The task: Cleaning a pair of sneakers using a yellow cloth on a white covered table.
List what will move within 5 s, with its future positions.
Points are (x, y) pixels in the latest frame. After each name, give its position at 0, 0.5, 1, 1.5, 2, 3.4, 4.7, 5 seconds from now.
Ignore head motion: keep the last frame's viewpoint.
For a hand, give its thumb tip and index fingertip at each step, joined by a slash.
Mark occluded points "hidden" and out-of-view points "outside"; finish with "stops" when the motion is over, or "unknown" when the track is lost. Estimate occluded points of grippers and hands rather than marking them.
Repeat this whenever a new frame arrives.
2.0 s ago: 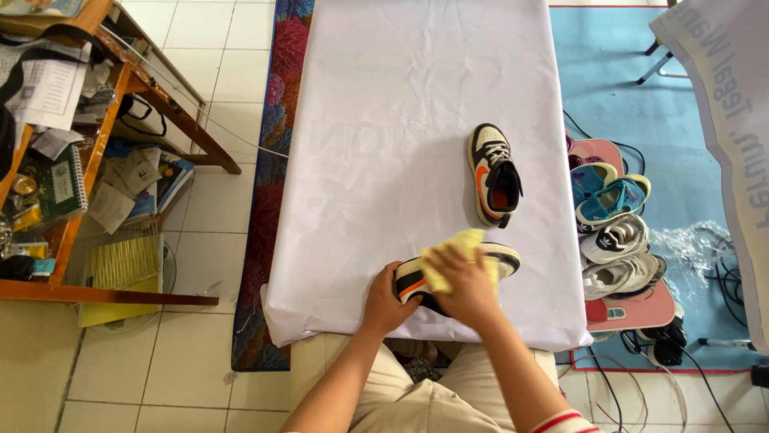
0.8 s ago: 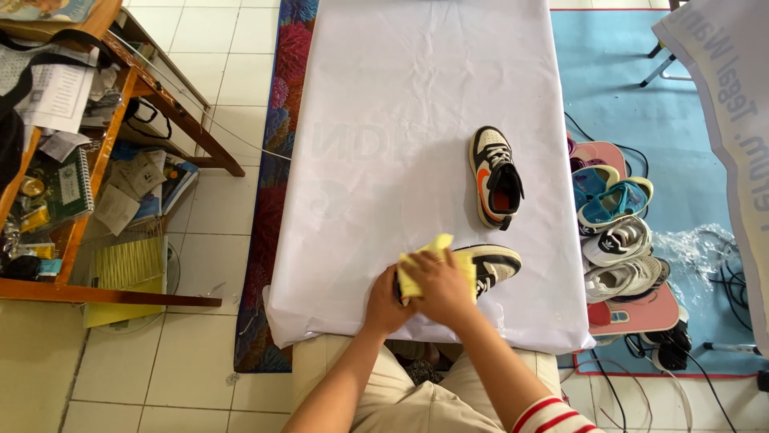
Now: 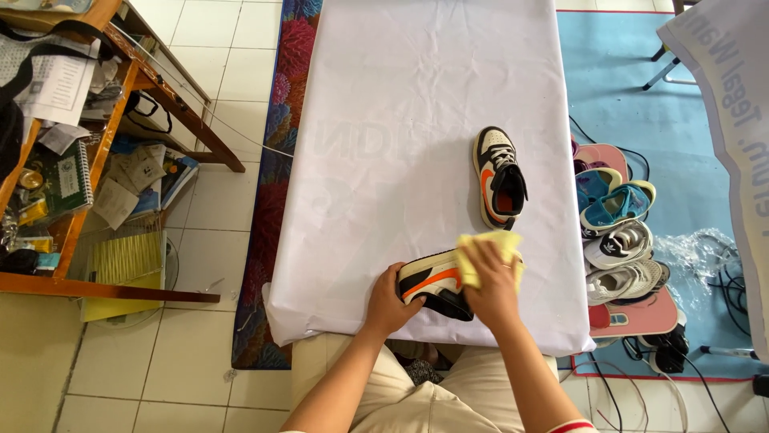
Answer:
yellow cloth: (487, 256) (459, 261) (513, 267) (457, 264) (488, 255) (488, 254) (435, 272) (474, 257)
right hand: (468, 284)/(462, 246) (437, 294)/(429, 255) (500, 276)/(512, 254) (436, 295)/(420, 263) (470, 275)/(469, 251) (469, 282)/(464, 248) (419, 306)/(398, 273) (454, 286)/(447, 254)

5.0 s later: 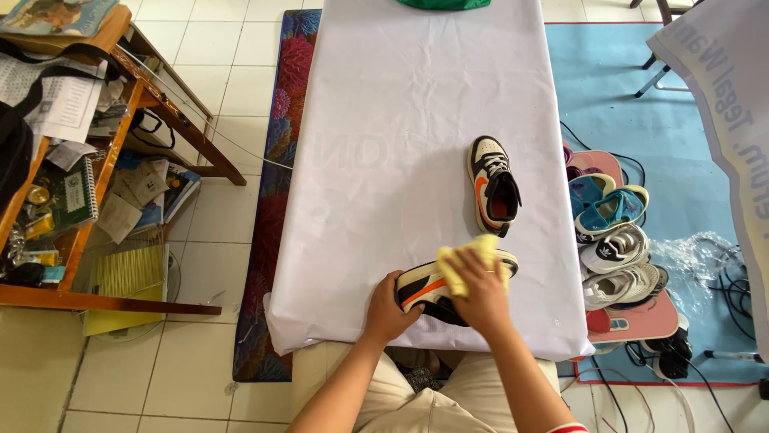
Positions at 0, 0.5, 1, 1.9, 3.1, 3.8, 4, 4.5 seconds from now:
black and cream sneaker with orange swoosh: (452, 286) (451, 284) (457, 283) (459, 283) (454, 279) (437, 269) stops
yellow cloth: (470, 262) (488, 260) (443, 284) (430, 282) (501, 284) (529, 291) (515, 286) (490, 293)
left hand: (421, 307)/(402, 274) (421, 305)/(403, 273) (420, 305)/(404, 275) (421, 306)/(405, 275) (421, 300)/(404, 273) (399, 277)/(392, 282) (400, 277)/(388, 274) (470, 303)/(463, 265)
right hand: (452, 292)/(443, 259) (469, 278)/(471, 247) (438, 324)/(408, 293) (419, 319)/(396, 288) (486, 297)/(496, 275) (542, 290)/(538, 287) (540, 284)/(528, 271) (492, 291)/(498, 283)

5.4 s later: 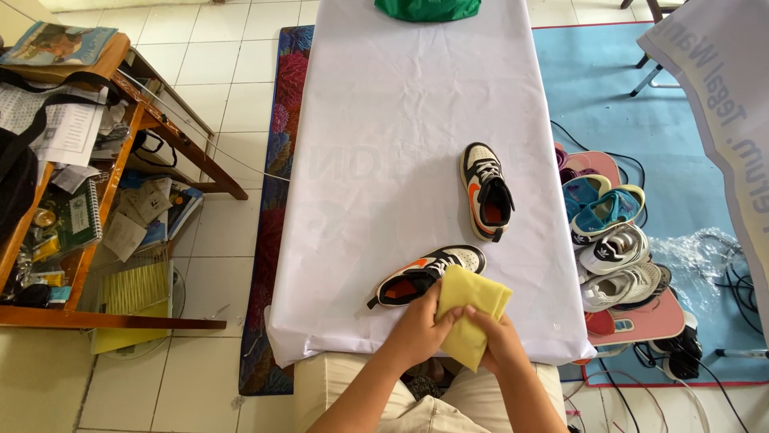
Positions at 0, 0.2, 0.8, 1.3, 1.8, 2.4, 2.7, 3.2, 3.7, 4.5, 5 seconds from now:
black and cream sneaker with orange swoosh: (428, 274) (433, 272) (433, 277) (432, 296) (439, 294) (436, 295) (441, 294) (437, 293) (440, 288) (436, 291) (433, 291)
yellow cloth: (471, 313) (495, 297) (527, 293) (475, 279) (387, 292) (488, 282) (400, 292) (472, 296) (404, 284) (435, 277) (457, 286)
left hand: (462, 305)/(457, 291) (411, 283)/(400, 269) (392, 294)/(380, 288) (389, 305)/(381, 268) (385, 304)/(377, 272) (393, 304)/(381, 274) stops
right hand: (469, 310)/(463, 301) (497, 292)/(492, 278) (524, 288)/(524, 282) (477, 300)/(468, 263) (390, 314)/(364, 286) (486, 303)/(481, 268) (398, 316)/(377, 281) (466, 309)/(464, 282) (405, 309)/(384, 280) (433, 301)/(421, 268) (455, 309)/(448, 271)

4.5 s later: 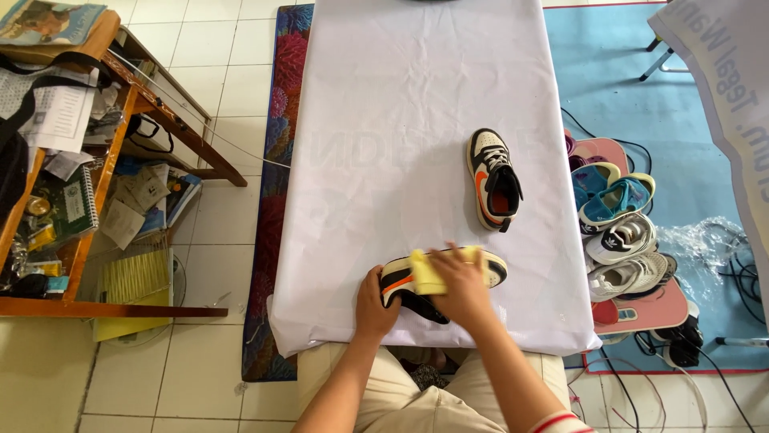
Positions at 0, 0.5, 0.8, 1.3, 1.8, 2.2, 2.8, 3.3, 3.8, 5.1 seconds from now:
yellow cloth: (441, 269) (463, 279) (483, 262) (412, 283) (475, 266) (403, 283) (482, 255) (413, 277) (478, 256) (425, 261)
right hand: (439, 294)/(426, 261) (461, 302)/(454, 264) (474, 284)/(481, 252) (414, 308)/(398, 277) (467, 284)/(467, 253) (400, 311)/(381, 281) (471, 273)/(474, 249) (412, 305)/(400, 277) (467, 275)/(469, 249) (416, 285)/(411, 258)

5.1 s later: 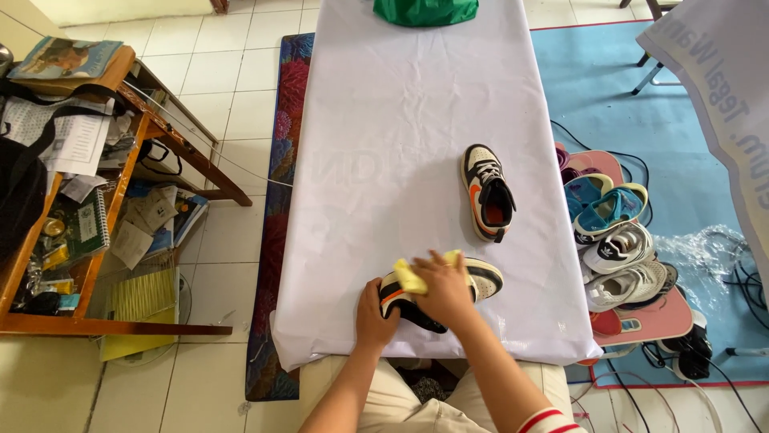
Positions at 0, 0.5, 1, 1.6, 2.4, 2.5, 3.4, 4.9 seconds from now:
yellow cloth: (422, 272) (436, 274) (463, 259) (462, 261) (402, 279) (402, 283) (473, 272) (455, 266)
right hand: (413, 296)/(408, 269) (425, 297)/(425, 267) (451, 276)/(456, 252) (450, 280)/(455, 253) (397, 303)/(390, 279) (399, 306)/(390, 282) (458, 280)/(466, 263) (443, 285)/(447, 262)

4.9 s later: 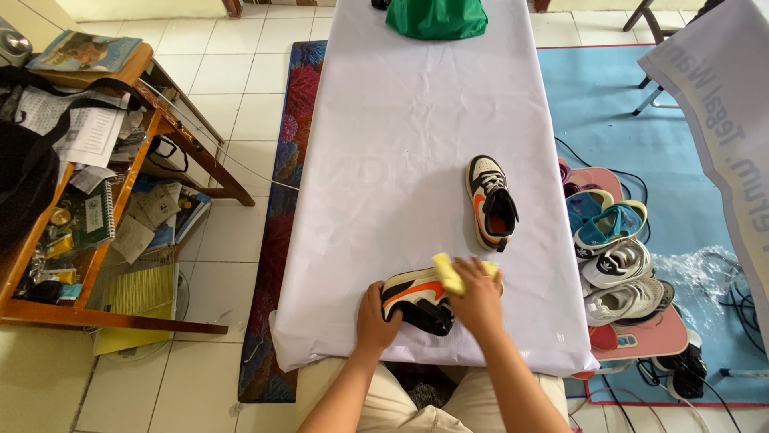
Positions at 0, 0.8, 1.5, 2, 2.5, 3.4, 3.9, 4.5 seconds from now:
yellow cloth: (458, 273) (419, 286) (435, 272) (433, 285) (475, 266) (478, 270) (407, 289) (464, 268)
right hand: (445, 291)/(450, 269) (414, 307)/(408, 285) (424, 290)/(420, 269) (428, 306)/(421, 276) (460, 274)/(468, 255) (466, 277)/(470, 261) (403, 308)/(392, 281) (453, 279)/(457, 256)

